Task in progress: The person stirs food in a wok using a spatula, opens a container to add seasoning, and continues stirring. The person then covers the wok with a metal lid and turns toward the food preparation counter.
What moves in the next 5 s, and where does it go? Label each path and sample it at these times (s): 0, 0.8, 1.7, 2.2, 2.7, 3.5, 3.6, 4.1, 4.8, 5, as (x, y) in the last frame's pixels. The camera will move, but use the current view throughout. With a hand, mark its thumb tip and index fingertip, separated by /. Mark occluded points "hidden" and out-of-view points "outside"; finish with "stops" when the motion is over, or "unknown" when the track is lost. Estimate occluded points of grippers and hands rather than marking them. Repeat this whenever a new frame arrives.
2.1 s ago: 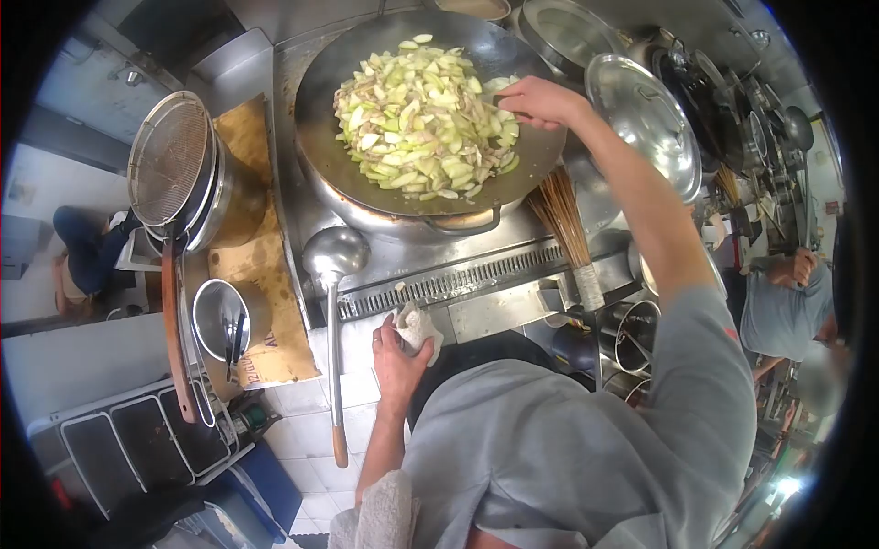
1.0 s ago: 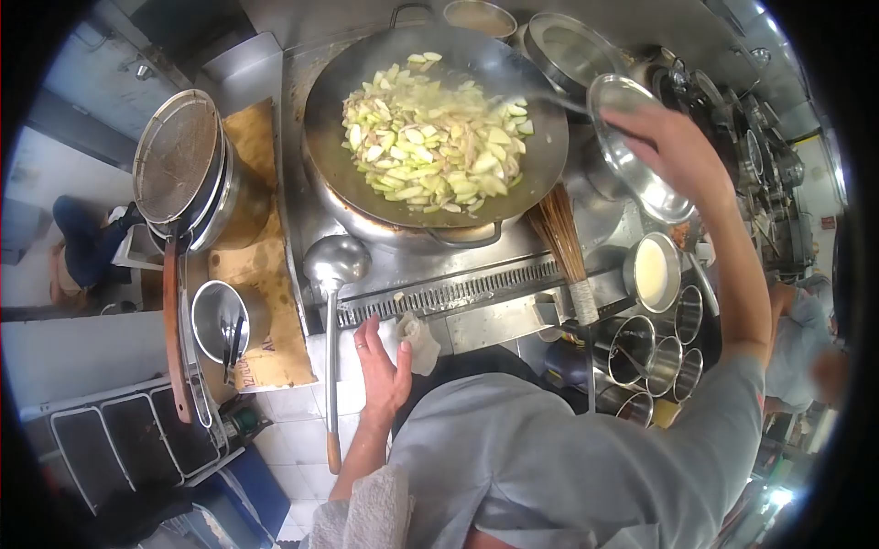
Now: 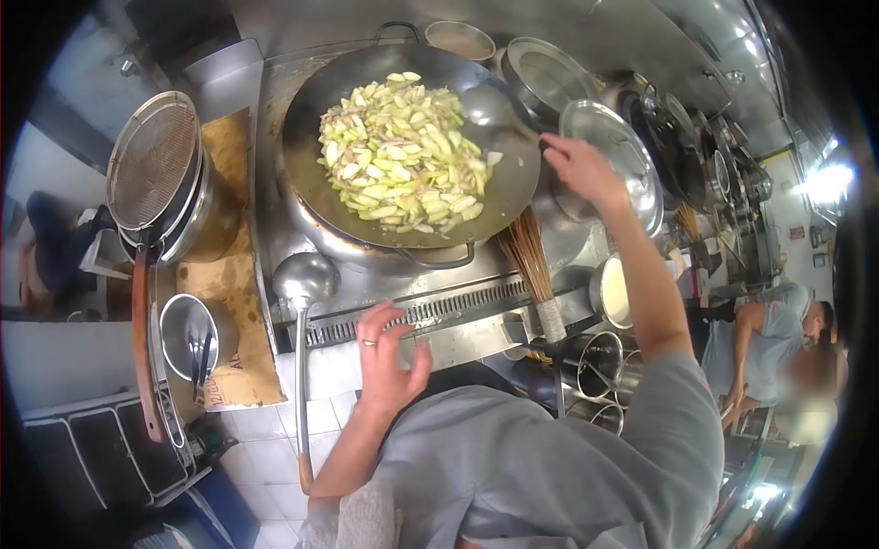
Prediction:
metal cooking spoon with black handle: (516, 126) (461, 106) (364, 120) (434, 140) (487, 160) (518, 102) (510, 92) (475, 79) (517, 123) (489, 165)
large black wok: (411, 144) (408, 145) (397, 155) (399, 153) (402, 153) (412, 148) stops
left hand: (419, 342)/(411, 329) (468, 306)/(457, 254) (467, 306)/(455, 257) (467, 308)/(456, 258) (466, 315)/(457, 260) (476, 260)/(465, 265) stops
right hand: (546, 154)/(542, 140) (514, 114)/(488, 97) (421, 129)/(389, 122) (546, 170)/(492, 142) (580, 181)/(534, 161) (556, 135)/(555, 122) (528, 115)/(530, 110) (504, 101)/(504, 95) (571, 166)/(559, 135) (537, 195)/(526, 170)

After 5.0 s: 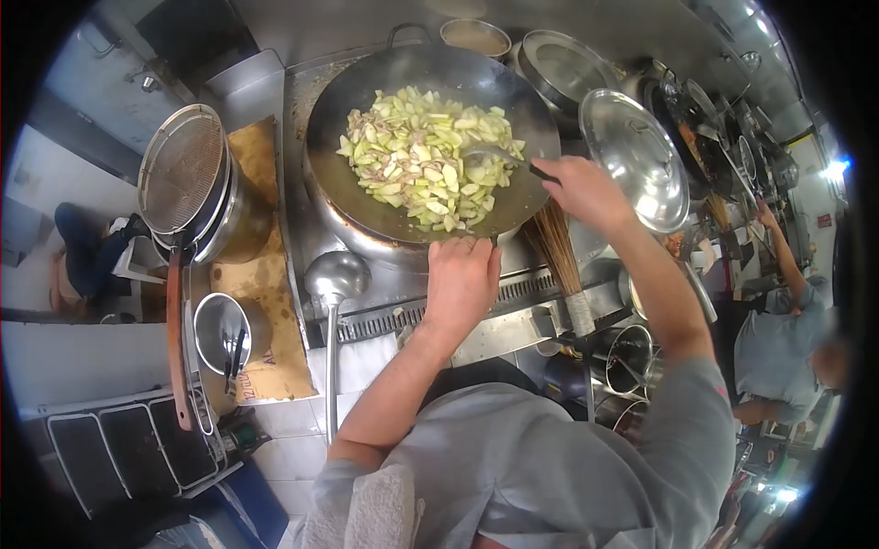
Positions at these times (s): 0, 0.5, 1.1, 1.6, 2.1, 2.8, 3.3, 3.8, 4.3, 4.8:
metal cooking spoon with black handle: (508, 159) (388, 103) (410, 92) (415, 155) (484, 208) (511, 172) (522, 152) (491, 114) (435, 93) (423, 101)
large black wok: (433, 144) (414, 153) (404, 159) (412, 157) (434, 151) (440, 141) (447, 146) (448, 148) (426, 148) (417, 153)
left hand: (496, 254)/(488, 259) (493, 256)/(485, 260) (493, 254)/(484, 258) (493, 259)/(487, 254) (511, 331)/(516, 320) (499, 246)/(488, 258) (504, 249)/(491, 263) (506, 252)/(492, 265) (504, 247)/(494, 259) (505, 247)/(496, 257)
right hand: (556, 187)/(544, 162) (430, 123)/(410, 101) (461, 104)/(435, 88) (501, 168)/(468, 153) (572, 203)/(533, 196) (556, 198)/(544, 175) (568, 182)/(548, 160) (535, 147)/(522, 124) (487, 112)/(468, 97) (476, 121)/(454, 103)

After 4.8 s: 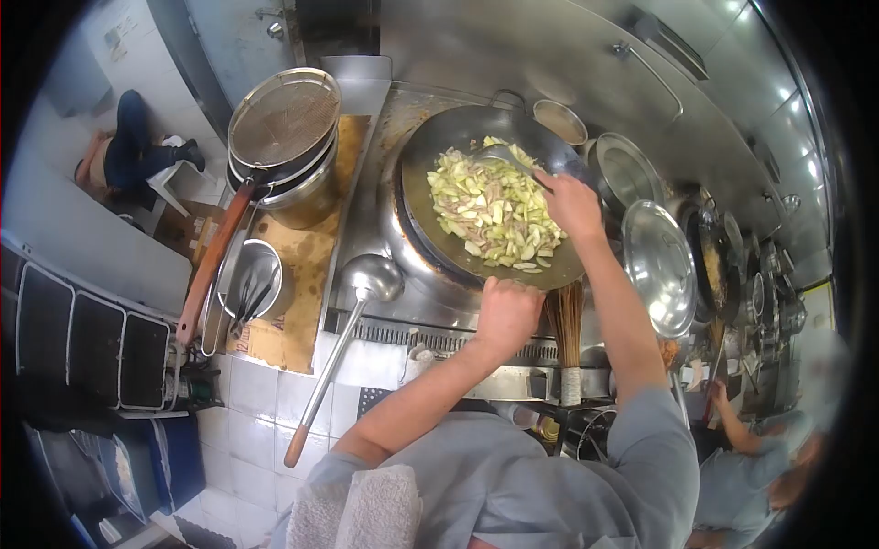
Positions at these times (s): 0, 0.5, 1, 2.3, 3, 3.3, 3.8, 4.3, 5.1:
metal cooking spoon with black handle: (514, 161) (548, 208) (545, 192) (528, 151) (592, 233) (595, 229) (607, 204) (608, 195) (576, 180)
right hand: (549, 193)/(536, 172) (598, 253)/(585, 228) (573, 232)/(572, 209) (535, 180)/(538, 166) (593, 292)/(600, 273) (622, 281)/(623, 255) (649, 233)/(635, 215) (640, 226)/(636, 206) (585, 207)/(592, 199)

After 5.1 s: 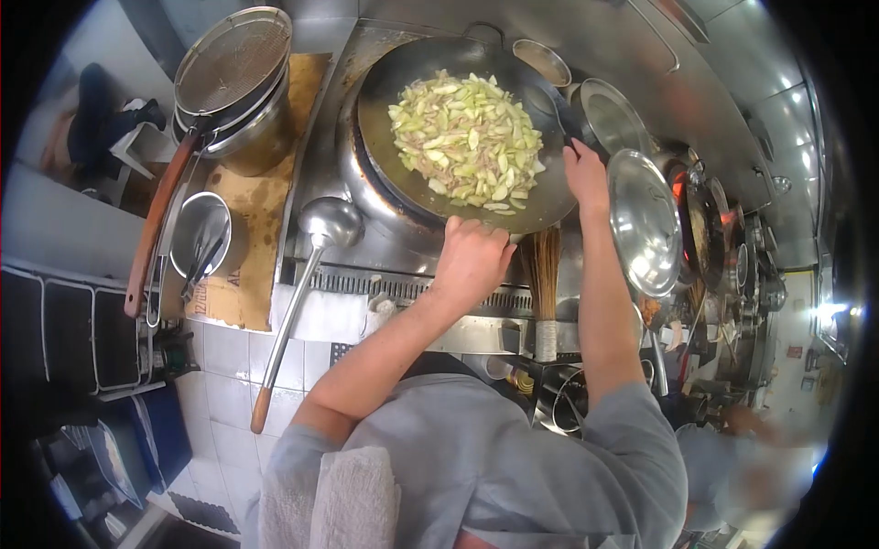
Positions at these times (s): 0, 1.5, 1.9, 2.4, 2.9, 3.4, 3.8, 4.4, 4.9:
metal cooking spoon with black handle: (558, 118) (561, 124) (581, 143) (574, 149) (556, 209) (562, 226) (549, 203) (429, 287) (297, 280)
left hand: (510, 250)/(498, 250) (514, 223)/(506, 215) (537, 208)/(513, 202) (533, 216)/(513, 214) (513, 237)/(495, 231) (470, 285)/(473, 306) unknown
right hand: (567, 147)/(575, 140) (589, 170)/(589, 154) (605, 200)/(593, 186) (585, 200)/(589, 183) (593, 278)/(573, 256) (590, 280)/(577, 259) (576, 266)/(549, 258) (444, 366)/(412, 369) (634, 238)/(630, 226)

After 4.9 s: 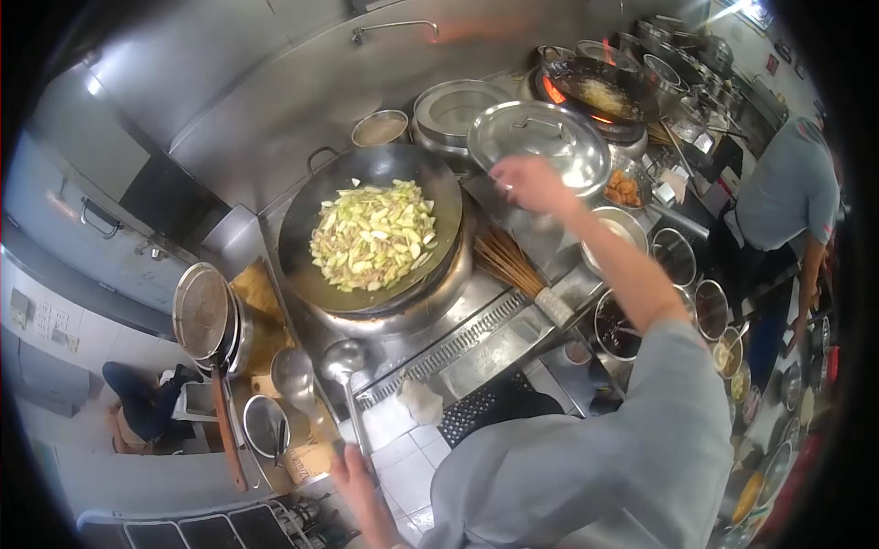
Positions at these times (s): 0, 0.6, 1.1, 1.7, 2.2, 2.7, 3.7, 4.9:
metal cooking spoon with black handle: (316, 409) (196, 424) (179, 377) (186, 367) (190, 356) (202, 349) hidden hidden
round steel wok lid: (540, 145) (534, 155) (405, 140) (360, 229) (366, 233) (374, 221) stops
left hand: (347, 444)/(359, 452) (237, 465)/(237, 465) (188, 412)/(190, 412) (194, 396)/(197, 404) (198, 385)/(202, 391) (203, 376)/(205, 379) (353, 447)/(343, 414) (633, 524)/(645, 518)
right hand: (500, 187)/(495, 181) (534, 123)/(536, 116) (388, 108)/(386, 97) (336, 220)/(333, 210) (345, 220)/(343, 212) (412, 296)/(398, 258) (595, 515)/(604, 503) (666, 495)/(663, 487)

